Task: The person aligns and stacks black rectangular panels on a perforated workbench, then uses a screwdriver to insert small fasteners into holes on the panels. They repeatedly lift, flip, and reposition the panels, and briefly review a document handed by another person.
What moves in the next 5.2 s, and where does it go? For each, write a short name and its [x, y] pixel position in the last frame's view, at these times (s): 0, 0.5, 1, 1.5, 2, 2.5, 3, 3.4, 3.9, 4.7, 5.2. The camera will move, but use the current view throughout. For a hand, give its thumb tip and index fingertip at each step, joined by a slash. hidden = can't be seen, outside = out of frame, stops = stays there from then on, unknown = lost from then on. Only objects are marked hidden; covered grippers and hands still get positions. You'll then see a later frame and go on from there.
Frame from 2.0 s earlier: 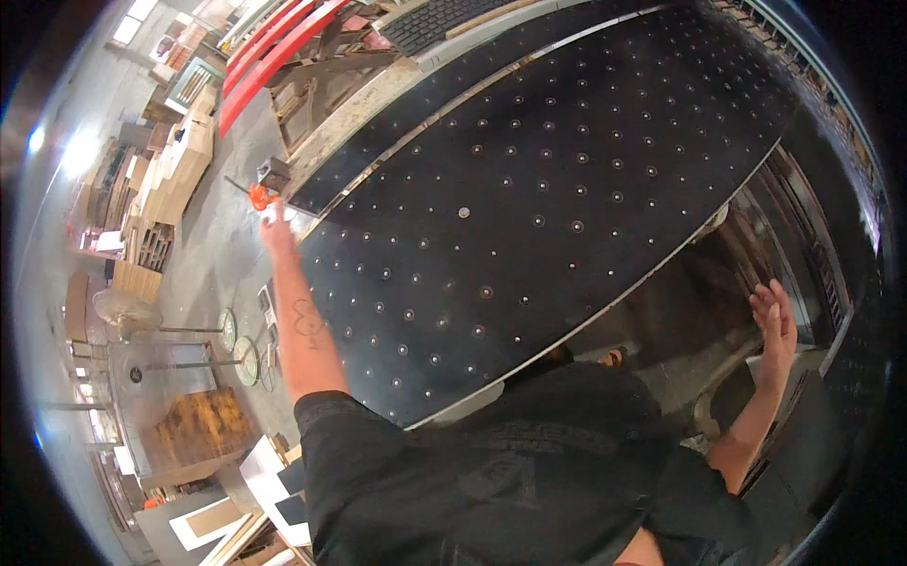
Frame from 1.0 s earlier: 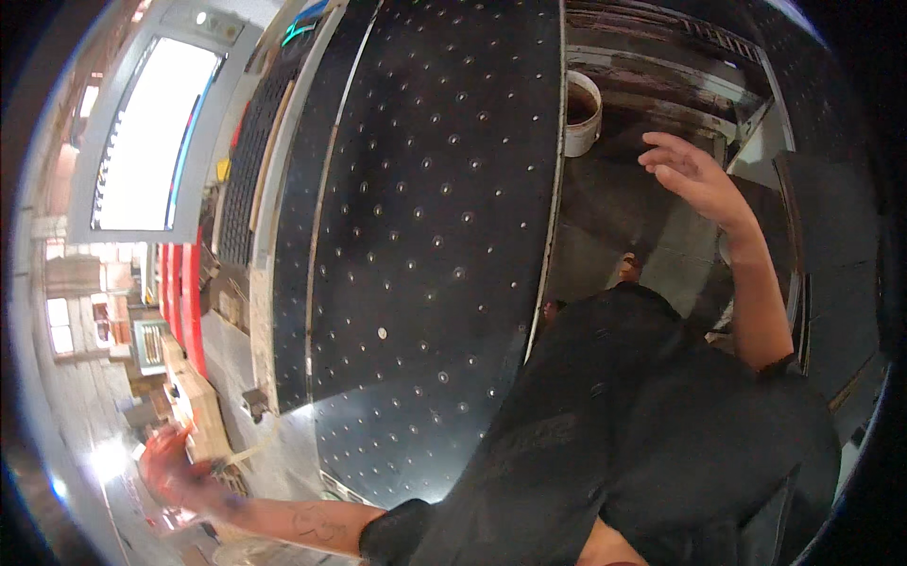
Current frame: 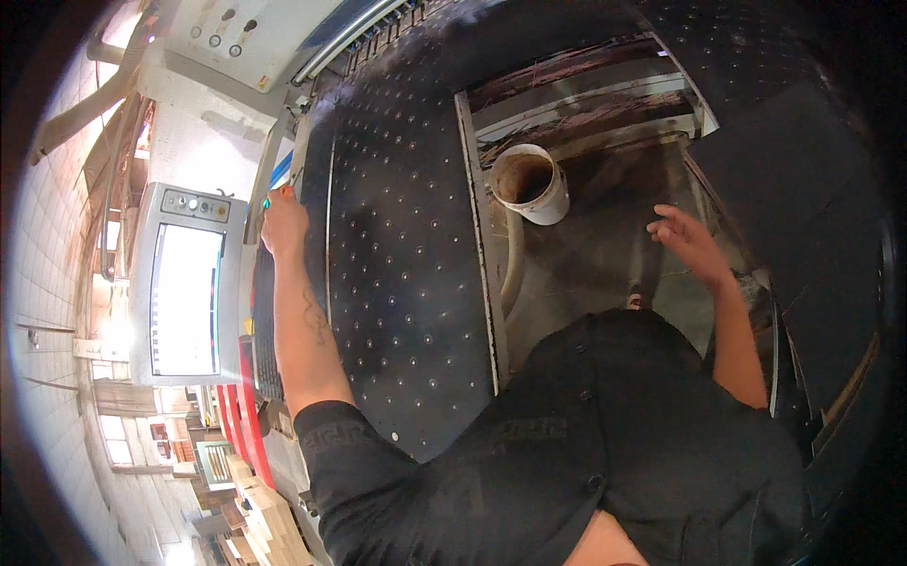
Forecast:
orange air blow gun with metal nozzle: [283, 192] [347, 153] [439, 207] [533, 280] [549, 299] [539, 337] [533, 310] [528, 304] [523, 354] [593, 331] [612, 373]
left hand: [290, 190]/[278, 201] [350, 153]/[335, 165] [446, 217]/[433, 216] [541, 283]/[524, 284] [547, 313]/[547, 307] [545, 345]/[548, 336] [539, 321]/[531, 311] [532, 320]/[526, 309] [543, 355]/[539, 357] [596, 339]/[588, 341] [621, 382]/[611, 367]
right hand: [659, 231]/[654, 210] [649, 239]/[647, 219] [609, 246]/[606, 224] [652, 277]/[662, 279] [677, 312]/[681, 320] [694, 303]/[694, 314] [698, 319]/[697, 329] [694, 316]/[697, 326] [695, 320]/[693, 326] [698, 440]/[693, 449] [699, 461]/[689, 471]

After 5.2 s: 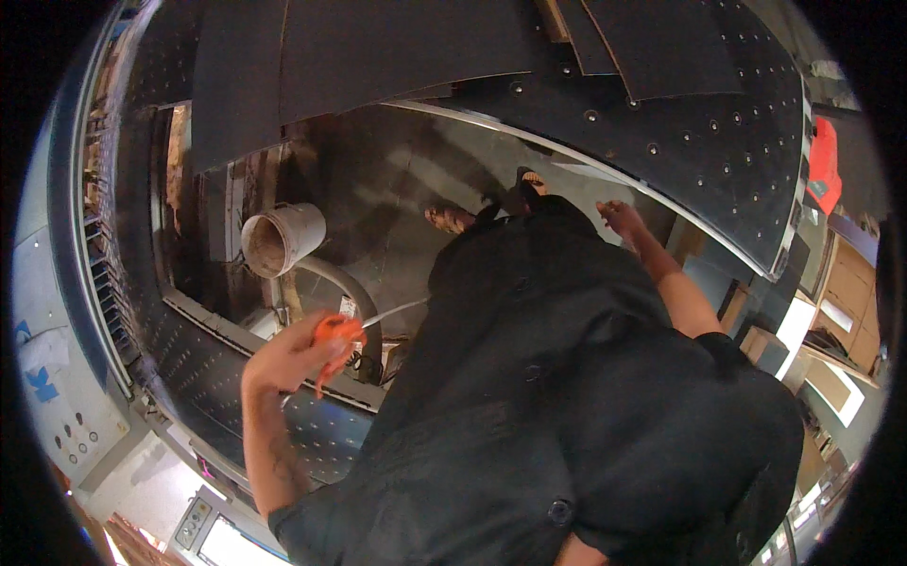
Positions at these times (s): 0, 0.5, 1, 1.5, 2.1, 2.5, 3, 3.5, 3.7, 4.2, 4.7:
orange air blow gun with metal nozzle: [342, 334] [338, 345] [371, 341] [365, 315] [327, 520] outside [487, 553] hidden hidden hidden hidden
left hand: [346, 335]/[347, 325] [346, 349]/[338, 330] [381, 336]/[382, 354] [377, 311]/[374, 304] [335, 515]/[324, 519] outside [460, 553]/[463, 559] [337, 514]/[336, 529] [268, 449]/[249, 453] [401, 263]/[337, 192] [271, 13]/[287, 26]
right hand: [596, 203]/[604, 216] [579, 186]/[584, 191] [546, 179]/[558, 181] [549, 192]/[549, 185] [404, 159]/[415, 151] [366, 208]/[375, 196] [380, 213]/[386, 189] [424, 218]/[444, 201] [454, 207]/[475, 196] [554, 216]/[552, 184] [722, 199]/[712, 144]

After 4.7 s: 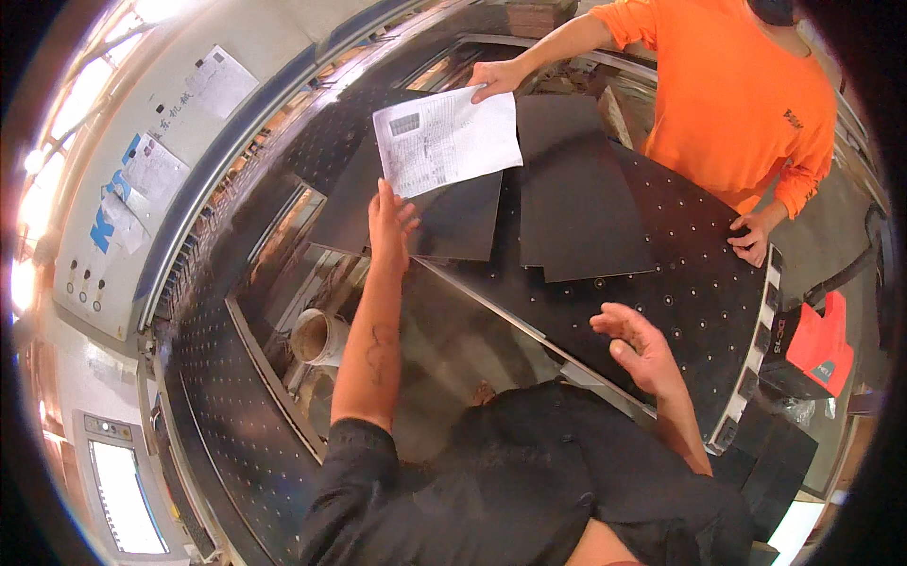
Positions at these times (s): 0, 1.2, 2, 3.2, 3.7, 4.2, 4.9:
white printed paper document: [448, 140] [402, 155] [386, 175] [384, 185] [384, 186] [385, 184] [378, 185]
left hand: [381, 185]/[390, 192] [331, 173]/[337, 169] [318, 188]/[324, 185] [318, 198]/[324, 195] [318, 199]/[324, 197] [320, 207]/[328, 204] [310, 211]/[317, 204]
right hand: [608, 348]/[605, 309] [614, 311]/[617, 279] [611, 307]/[614, 276] [602, 317]/[604, 285] [605, 322]/[606, 289] [603, 321]/[603, 290] [585, 321]/[590, 290]

